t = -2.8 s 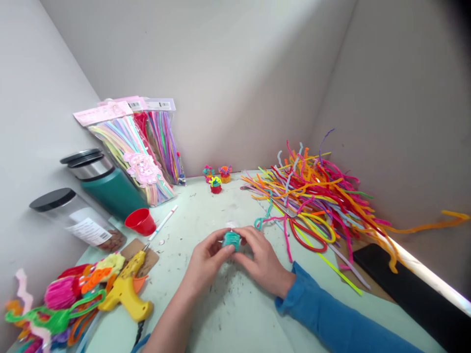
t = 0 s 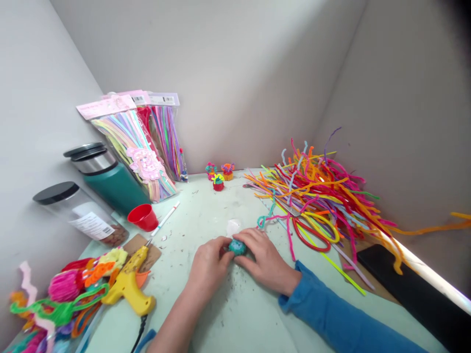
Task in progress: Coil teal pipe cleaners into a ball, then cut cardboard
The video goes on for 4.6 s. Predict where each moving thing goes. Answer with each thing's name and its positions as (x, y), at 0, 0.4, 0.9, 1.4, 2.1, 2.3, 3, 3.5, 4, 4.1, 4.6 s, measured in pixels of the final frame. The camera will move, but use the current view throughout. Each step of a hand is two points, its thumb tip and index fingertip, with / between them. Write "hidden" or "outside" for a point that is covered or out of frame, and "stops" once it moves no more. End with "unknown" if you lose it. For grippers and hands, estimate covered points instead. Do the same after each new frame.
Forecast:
teal pipe cleaner ball: (237, 247) (238, 244) (234, 248) (235, 256) (232, 259) (232, 259) (236, 254) (237, 254) (212, 237) (211, 238) (208, 237)
pink pipe cleaner: (275, 218) (275, 218) (275, 218) (275, 218) (275, 218) (275, 218) (275, 218) (275, 218) (274, 218) (264, 224) (264, 223)
pink pipe cleaner: (289, 235) (289, 235) (289, 235) (289, 235) (289, 235) (289, 235) (289, 235) (289, 235) (289, 235) (286, 234) (270, 226)
left hand: (232, 253)/(237, 244) (230, 253)/(237, 237) (233, 254)/(237, 240) (236, 265)/(235, 244) (203, 257)/(210, 254) (204, 256)/(212, 255) (242, 264)/(238, 250) (239, 259)/(242, 244) (215, 238)/(209, 227) (216, 236)/(206, 222) (228, 245)/(231, 239)
right hand: (236, 256)/(233, 240) (236, 253)/(236, 242) (246, 249)/(234, 239) (230, 227)/(222, 220) (206, 223)/(211, 202) (212, 223)/(216, 207) (249, 252)/(239, 250) (248, 254)/(238, 249) (258, 244)/(250, 240) (274, 231)/(266, 226) (286, 217)/(284, 219)

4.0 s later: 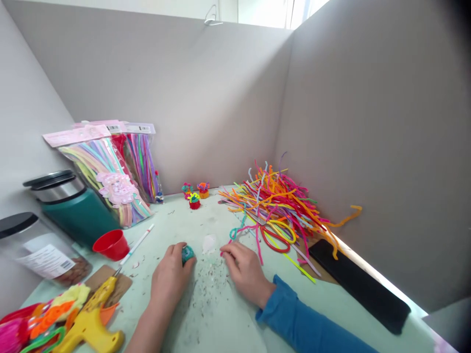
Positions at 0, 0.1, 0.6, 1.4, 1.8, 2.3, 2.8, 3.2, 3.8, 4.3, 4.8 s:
pink pipe cleaner: (245, 229) (237, 236) (239, 237) (220, 276) (205, 290) (202, 296) (219, 263) (223, 255) (235, 237) (235, 235) (224, 247)
pink pipe cleaner: (258, 243) (255, 242) (240, 237) (217, 303) (224, 273) (244, 234) stops
light teal pipe cleaner: (239, 227) (239, 227) (234, 227) (248, 200) (256, 186) stops
left hand: (191, 255)/(185, 245) (191, 253)/(182, 240) (202, 258)/(206, 253) (210, 253)/(216, 256) (198, 247)/(207, 255) (215, 259)/(224, 274) (218, 261)/(227, 272) (218, 259)/(226, 267) (213, 256)/(223, 264) (216, 260)/(222, 271) (224, 270)/(223, 277)
right hand: (229, 253)/(222, 252) (242, 240)/(236, 237) (253, 226)/(252, 229) (208, 268)/(213, 274) (227, 242)/(231, 253) (217, 249)/(217, 253) (244, 221)/(242, 230) (227, 241)/(229, 254) (227, 242)/(230, 251) (222, 250)/(224, 260) (224, 248)/(228, 259)

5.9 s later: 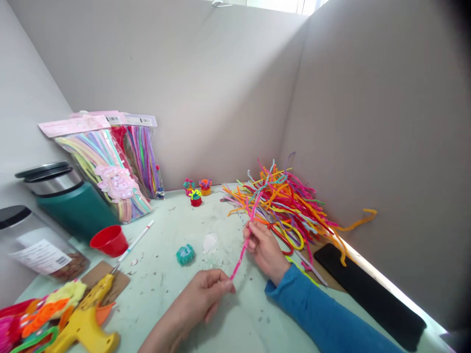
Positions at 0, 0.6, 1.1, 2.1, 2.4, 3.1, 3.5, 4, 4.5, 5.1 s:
pink pipe cleaner: (247, 238) (258, 273) (221, 290) (180, 318) (187, 309) (217, 303) (210, 292) (212, 296) (217, 305) (214, 292)
left hand: (234, 280)/(233, 294) (230, 285)/(235, 306) (180, 244)/(183, 241) (216, 264)/(218, 263) (216, 266)/(219, 261) (226, 287)/(234, 272) (221, 273)/(228, 263) (225, 275)/(231, 267) (236, 283)/(238, 293) (228, 270)/(229, 276)
right hand: (251, 223)/(251, 226) (248, 228)/(247, 233) (215, 281)/(214, 291) (229, 263)/(231, 269) (234, 247)/(237, 252) (237, 242)/(237, 248) (243, 238)/(239, 241) (244, 236)/(240, 238) (242, 237)/(242, 238) (247, 227)/(244, 226)

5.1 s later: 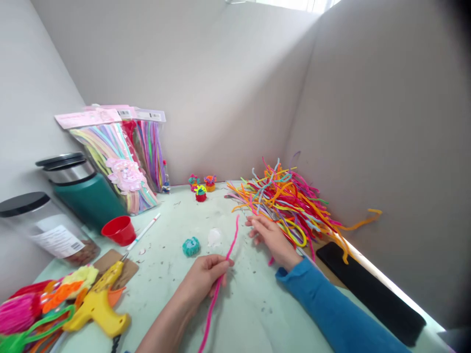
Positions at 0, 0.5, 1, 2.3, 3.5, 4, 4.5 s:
pink pipe cleaner: (219, 281) (224, 284) (226, 292) (226, 279) stops
red-handled scissors: (279, 233) (279, 233) (279, 233) (279, 233) (283, 232) (270, 226) (277, 218)
left hand: (233, 262)/(233, 267) (225, 269)/(226, 268) (227, 278)/(227, 279) (227, 267)/(221, 281) (225, 268)/(222, 279) stops
right hand: (252, 222)/(249, 221) (241, 212)/(241, 212) (223, 221)/(222, 221) (286, 234)/(282, 229) (288, 233)/(284, 226) (275, 229)/(270, 224) (278, 219)/(272, 213)

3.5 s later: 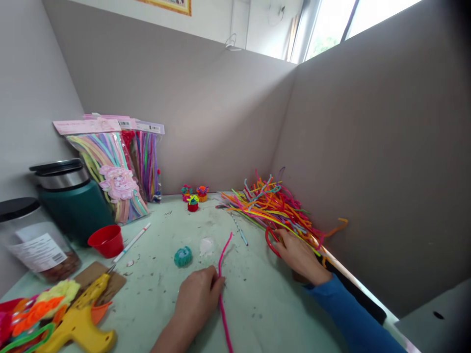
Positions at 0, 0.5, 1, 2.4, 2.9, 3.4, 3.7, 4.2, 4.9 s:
pink pipe cleaner: (221, 292) (221, 291) (218, 294) (233, 255) (237, 273) (248, 275) (230, 270) stops
black phone: (357, 294) (357, 294) (357, 294) (357, 294) (357, 294) (357, 294) (357, 294) (339, 279) (342, 280)
red-handled scissors: (274, 240) (261, 236) (267, 228) (254, 238) stops
left hand: (219, 277)/(216, 289) (220, 277)/(216, 288) (218, 274)/(215, 286) (237, 294)/(243, 291) (244, 310)/(248, 322) (237, 315)/(235, 326) (232, 272)/(228, 284) (268, 282)/(265, 292) (318, 265)/(312, 269)
right hand: (278, 241)/(274, 234) (266, 238)/(262, 233) (269, 229)/(263, 223) unknown

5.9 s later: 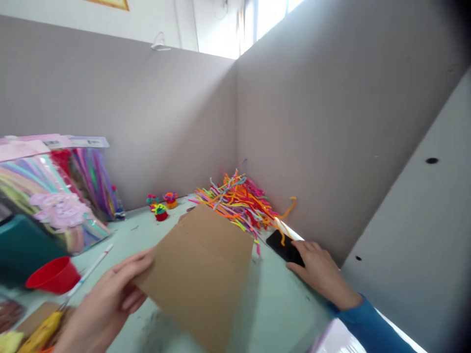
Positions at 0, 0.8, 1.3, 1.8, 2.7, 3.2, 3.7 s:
pink pipe cleaner: (182, 273) (182, 273) (182, 273) (182, 273) (183, 306) (78, 303) outside
brown cardboard sheet: (229, 246) (171, 222) (176, 237) (183, 259) (266, 254) (233, 256) (196, 250)
black phone: (293, 254) (305, 258) (305, 258) (305, 258) (305, 258) (305, 258) hidden
right hand: (290, 264)/(288, 246) (218, 223)/(212, 231) (239, 218)/(233, 222) (217, 251)/(227, 206) (277, 243)/(268, 222) (227, 248)/(231, 255) (212, 260)/(204, 258)

